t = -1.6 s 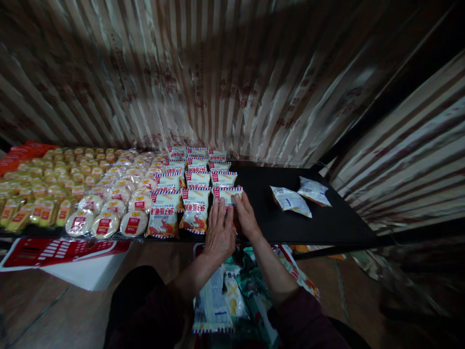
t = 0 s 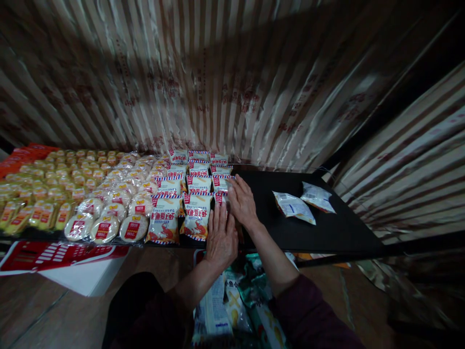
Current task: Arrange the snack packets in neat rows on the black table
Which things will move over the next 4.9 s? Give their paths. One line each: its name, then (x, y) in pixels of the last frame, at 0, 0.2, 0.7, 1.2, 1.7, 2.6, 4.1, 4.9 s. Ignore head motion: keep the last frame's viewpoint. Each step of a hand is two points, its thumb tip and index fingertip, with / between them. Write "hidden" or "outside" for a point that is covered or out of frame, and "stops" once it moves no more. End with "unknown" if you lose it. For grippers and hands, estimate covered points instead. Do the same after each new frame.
left hand: (233, 232)/(234, 211) (236, 234)/(238, 212) (217, 186)/(210, 172) (212, 179)/(207, 173) (215, 187)/(209, 176) (218, 232)/(214, 213) (227, 219)/(225, 199) (222, 167)/(219, 166)
right hand: (231, 188)/(228, 179) (253, 179)/(244, 175) (241, 171)/(238, 167) (241, 170)/(233, 167) (250, 175)/(240, 174) (240, 215)/(243, 202) (254, 196)/(252, 189) (252, 169)/(238, 169)

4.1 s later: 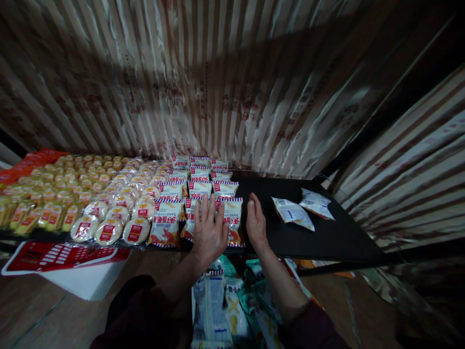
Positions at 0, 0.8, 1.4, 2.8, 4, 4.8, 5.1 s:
left hand: (226, 224)/(224, 204) (222, 173)/(219, 172) (224, 174)/(218, 180) (221, 174)/(217, 178) (213, 197)/(207, 183) (228, 240)/(231, 218) (228, 238)/(232, 218)
right hand: (252, 202)/(251, 194) (251, 175)/(237, 175) (245, 172)/(231, 175) (242, 172)/(231, 172) (254, 188)/(248, 181) (242, 206)/(242, 198) (240, 205)/(241, 196)

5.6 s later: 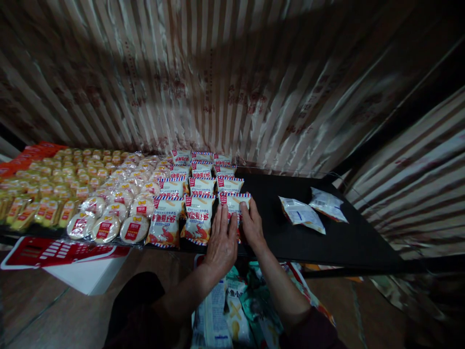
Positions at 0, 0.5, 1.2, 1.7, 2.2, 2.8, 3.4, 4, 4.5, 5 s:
left hand: (231, 235)/(238, 215) (231, 235)/(234, 213) (215, 233)/(219, 212) (212, 226)/(216, 207) (210, 201)/(217, 190) (212, 192)/(215, 188) (228, 231)/(231, 209) (231, 233)/(233, 212) (235, 235)/(237, 215) (239, 234)/(239, 212)
right hand: (243, 203)/(247, 194) (242, 203)/(250, 193) (244, 216)/(250, 199) (243, 215)/(248, 200) (231, 212)/(232, 194) (227, 205)/(233, 190) (236, 202)/(243, 188) (241, 197)/(242, 189) (249, 188)/(242, 182) unknown

